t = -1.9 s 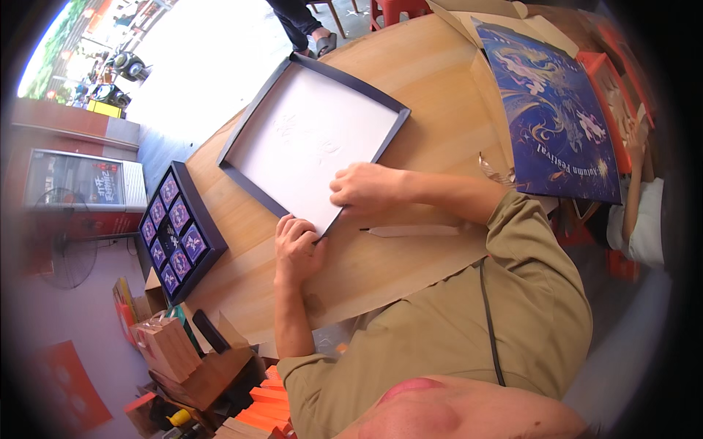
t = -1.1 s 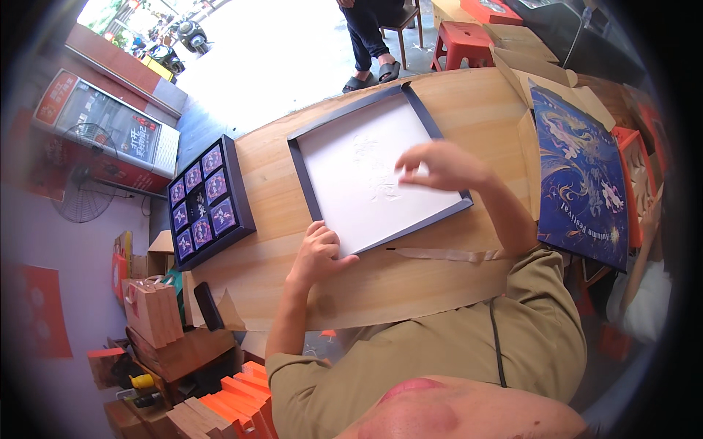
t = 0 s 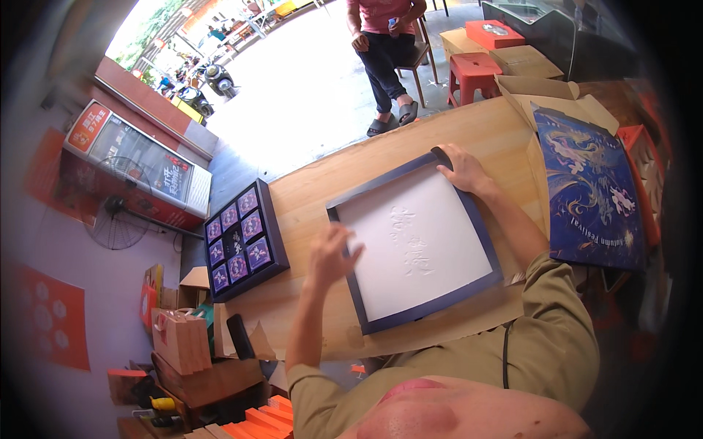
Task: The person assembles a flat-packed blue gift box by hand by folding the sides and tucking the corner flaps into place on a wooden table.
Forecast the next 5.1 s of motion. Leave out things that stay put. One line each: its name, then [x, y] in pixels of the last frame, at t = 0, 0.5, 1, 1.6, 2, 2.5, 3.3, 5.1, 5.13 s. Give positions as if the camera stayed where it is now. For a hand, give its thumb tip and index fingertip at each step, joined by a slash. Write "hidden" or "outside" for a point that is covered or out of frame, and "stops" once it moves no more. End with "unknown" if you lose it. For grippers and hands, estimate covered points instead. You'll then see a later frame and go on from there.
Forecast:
blue gift box lid with white interior: [413, 241] [418, 244] [418, 247] [419, 256] [418, 256] [420, 255] [425, 260] stops
left hand: [361, 246]/[352, 236] [350, 196]/[350, 194] [352, 195]/[350, 194] [353, 197]/[351, 196] [356, 195]/[350, 198] [360, 204]/[356, 198] [363, 198]/[357, 198] [337, 222]/[335, 221] [338, 222]/[336, 221]
right hand: [441, 167]/[441, 146] [440, 165]/[439, 147] [441, 154]/[441, 155] [437, 164]/[440, 154] [438, 165]/[439, 153] [442, 161]/[441, 155] [440, 165]/[444, 161] stops

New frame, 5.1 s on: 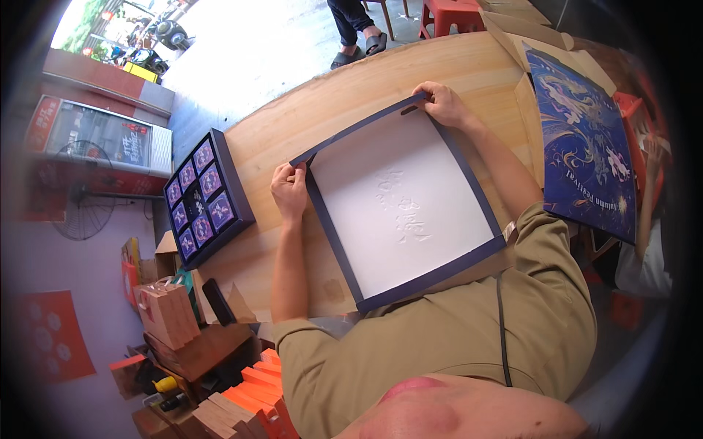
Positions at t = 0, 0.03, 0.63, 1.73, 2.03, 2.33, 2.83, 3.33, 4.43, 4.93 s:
left hand: [302, 165]/[300, 164] [302, 165]/[300, 163] [300, 170]/[301, 167] [304, 172]/[301, 170] [300, 178]/[299, 174] stops
right hand: [417, 102]/[415, 97] [417, 103]/[415, 97] [417, 102]/[416, 95] [424, 109]/[425, 103] [423, 113]/[429, 108] [418, 118]/[430, 110] [423, 102]/[422, 97] [426, 104]/[428, 101] [419, 105]/[427, 103] [420, 105]/[419, 93]

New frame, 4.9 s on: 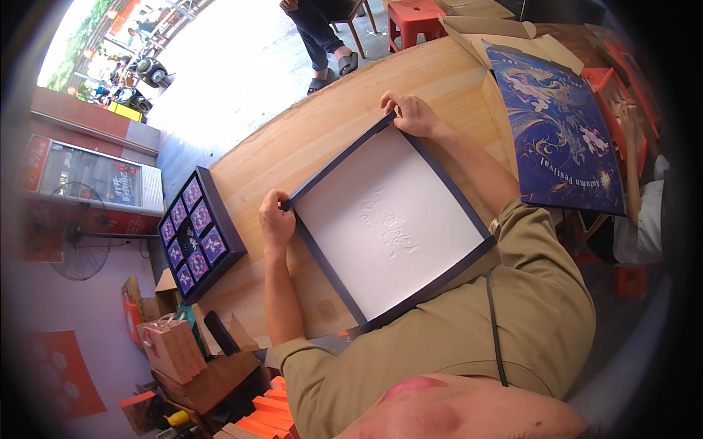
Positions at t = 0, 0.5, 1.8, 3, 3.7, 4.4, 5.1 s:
left hand: [283, 207]/[284, 200] [288, 210]/[287, 206] [301, 210]/[294, 210] [291, 203]/[293, 196] [293, 202]/[294, 196] [293, 200]/[294, 195] [298, 205]/[296, 204]
right hand: [392, 121]/[389, 109] [403, 128]/[402, 121] [401, 129]/[405, 126] [403, 122]/[395, 117] [398, 126]/[395, 119] [394, 125]/[394, 119] [394, 135]/[397, 130]

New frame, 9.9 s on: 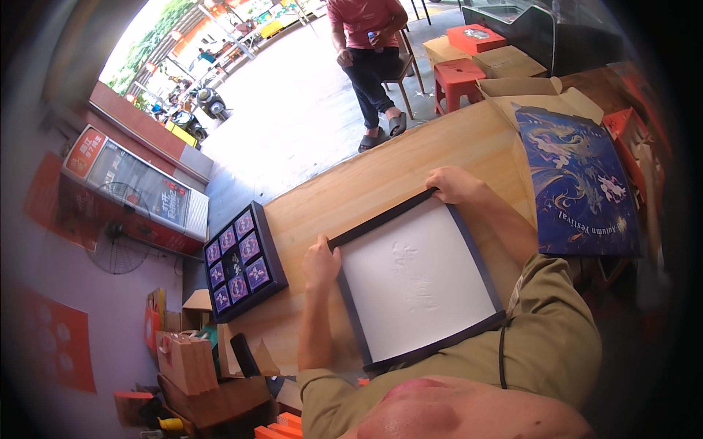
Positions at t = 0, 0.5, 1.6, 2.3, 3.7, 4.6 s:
blue gift box lid with white interior: [415, 279] [399, 275] [410, 269] [406, 271] [378, 248] [370, 252]
left hand: [335, 248]/[328, 244] [336, 229]/[330, 221] [411, 188]/[409, 179] [408, 190]/[407, 177] [402, 177]/[401, 174] [396, 179]/[397, 191]
right hand: [437, 196]/[433, 191] [432, 204]/[432, 196] [428, 195]/[433, 190] [424, 189]/[421, 179] [420, 178]/[413, 157] [416, 189]/[410, 166]

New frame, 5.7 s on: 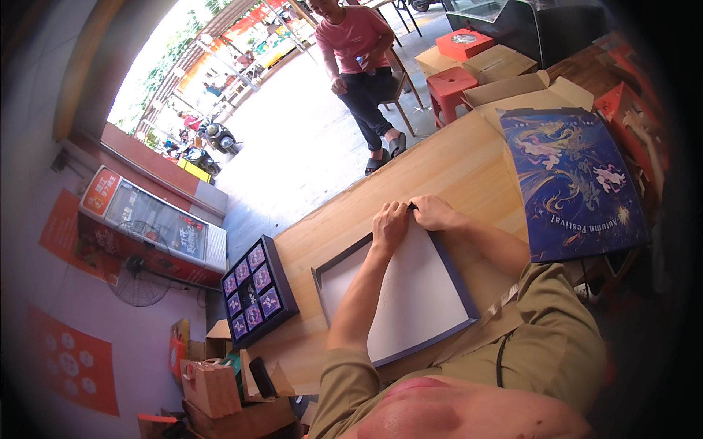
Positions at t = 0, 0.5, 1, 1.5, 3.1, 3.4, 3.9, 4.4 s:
left hand: [408, 211]/[405, 211] [413, 212]/[412, 209] [410, 212]/[410, 210] [412, 212]/[411, 211] [327, 267]/[319, 266] [327, 268]/[323, 270] stops
right hand: [417, 212]/[414, 207] [417, 210]/[417, 205] [419, 206]/[420, 204] [417, 209]/[418, 205] [428, 195]/[427, 195] stops

